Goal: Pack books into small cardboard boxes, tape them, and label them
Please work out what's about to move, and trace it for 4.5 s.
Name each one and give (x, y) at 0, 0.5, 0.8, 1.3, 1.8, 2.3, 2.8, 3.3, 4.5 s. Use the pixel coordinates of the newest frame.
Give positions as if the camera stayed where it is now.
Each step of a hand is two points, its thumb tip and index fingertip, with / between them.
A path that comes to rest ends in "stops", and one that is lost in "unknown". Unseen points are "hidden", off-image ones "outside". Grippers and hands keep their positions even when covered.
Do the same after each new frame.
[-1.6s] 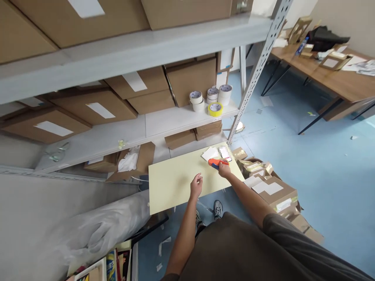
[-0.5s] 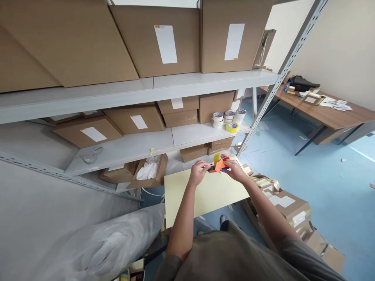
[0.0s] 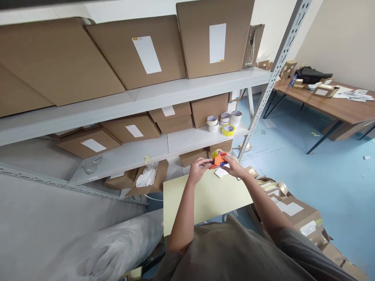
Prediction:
orange and blue tape dispenser: (218, 160) (220, 159) (221, 158) (222, 159) (219, 150) (208, 138) (201, 138) (206, 136) hidden
left hand: (210, 163)/(211, 161) (212, 156)/(212, 159) (209, 154)/(212, 158) (212, 156)/(213, 158) (208, 157)/(204, 150) (198, 167)/(186, 159) (191, 169)/(186, 163) (184, 186)/(180, 179) outside
right hand: (221, 167)/(218, 158) (220, 165)/(217, 156) (222, 164)/(219, 155) (221, 164)/(221, 156) (218, 155)/(219, 147) (209, 142)/(208, 138) (202, 140)/(202, 134) (198, 165)/(194, 161) outside

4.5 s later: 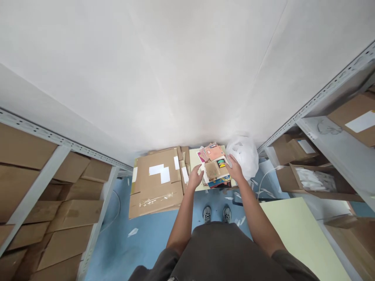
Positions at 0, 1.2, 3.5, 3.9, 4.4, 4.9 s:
white book with picture on cover: hidden hidden (206, 173) (206, 170) (251, 178) outside
tan book with colorful emblem: (216, 168) (217, 168) (217, 148) stops
right hand: (226, 163)/(226, 155) (223, 176)/(219, 168) (217, 173)/(215, 169) (221, 172)/(223, 169) (263, 189)/(266, 186) outside

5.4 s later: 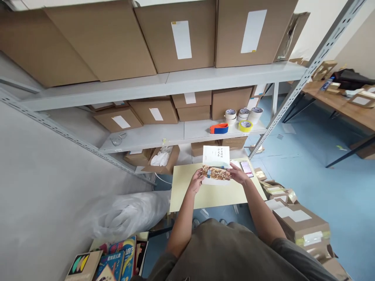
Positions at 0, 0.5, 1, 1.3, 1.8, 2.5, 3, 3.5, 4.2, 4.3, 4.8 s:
white book with picture on cover: (216, 165) (205, 153) (204, 156) (207, 153) (202, 152) (203, 162) (205, 177) (204, 180) (181, 176) stops
left hand: (206, 176)/(204, 169) (210, 167)/(206, 156) (194, 163)/(193, 153) (204, 162)/(200, 152) (195, 158)/(192, 150) (193, 168)/(191, 162) (198, 180)/(194, 177) (199, 191)/(196, 186) (178, 181)/(177, 175) (180, 177)/(179, 170) (207, 150)/(206, 143)
right hand: (227, 169)/(225, 163) (207, 165)/(206, 158) (212, 163)/(213, 158) (210, 162)/(211, 156) (207, 160)/(208, 152) (214, 165)/(214, 161) (212, 178)/(214, 176) (205, 181)/(206, 183) (192, 177)/(192, 172) (196, 173)/(196, 167) (224, 154)/(223, 146)

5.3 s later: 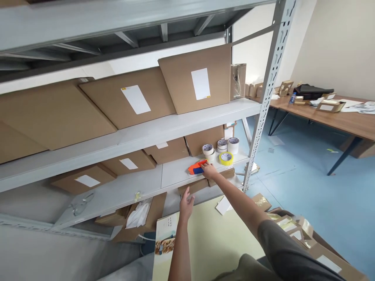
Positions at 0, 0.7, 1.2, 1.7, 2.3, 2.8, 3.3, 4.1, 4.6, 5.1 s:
orange and blue tape dispenser: (199, 167) (202, 193) (227, 224) (238, 232) (243, 235) stops
left hand: (193, 195)/(189, 187) (175, 218)/(174, 210) (183, 239)/(182, 230) (205, 250)/(202, 241) outside outside unknown
right hand: (203, 172)/(199, 166) (204, 202)/(202, 198) (230, 234)/(228, 233) (243, 239)/(239, 232) (202, 255)/(197, 243) outside unknown

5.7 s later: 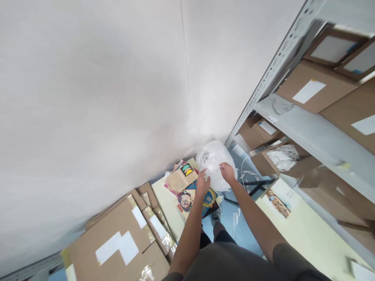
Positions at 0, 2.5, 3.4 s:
white foam wrapping sheet: (216, 167) (212, 164) (238, 164)
right hand: (222, 168)/(218, 166) (212, 159)/(211, 159) (257, 171)/(257, 161)

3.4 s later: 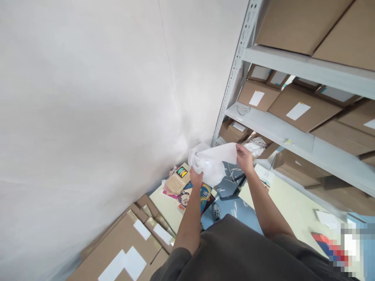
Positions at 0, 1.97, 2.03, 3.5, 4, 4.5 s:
white foam wrapping sheet: (221, 154) (292, 207) (294, 207) (290, 211) stops
left hand: (203, 171)/(195, 164) (257, 174)/(256, 174) (258, 175)/(256, 175) (257, 202)/(257, 194) unknown

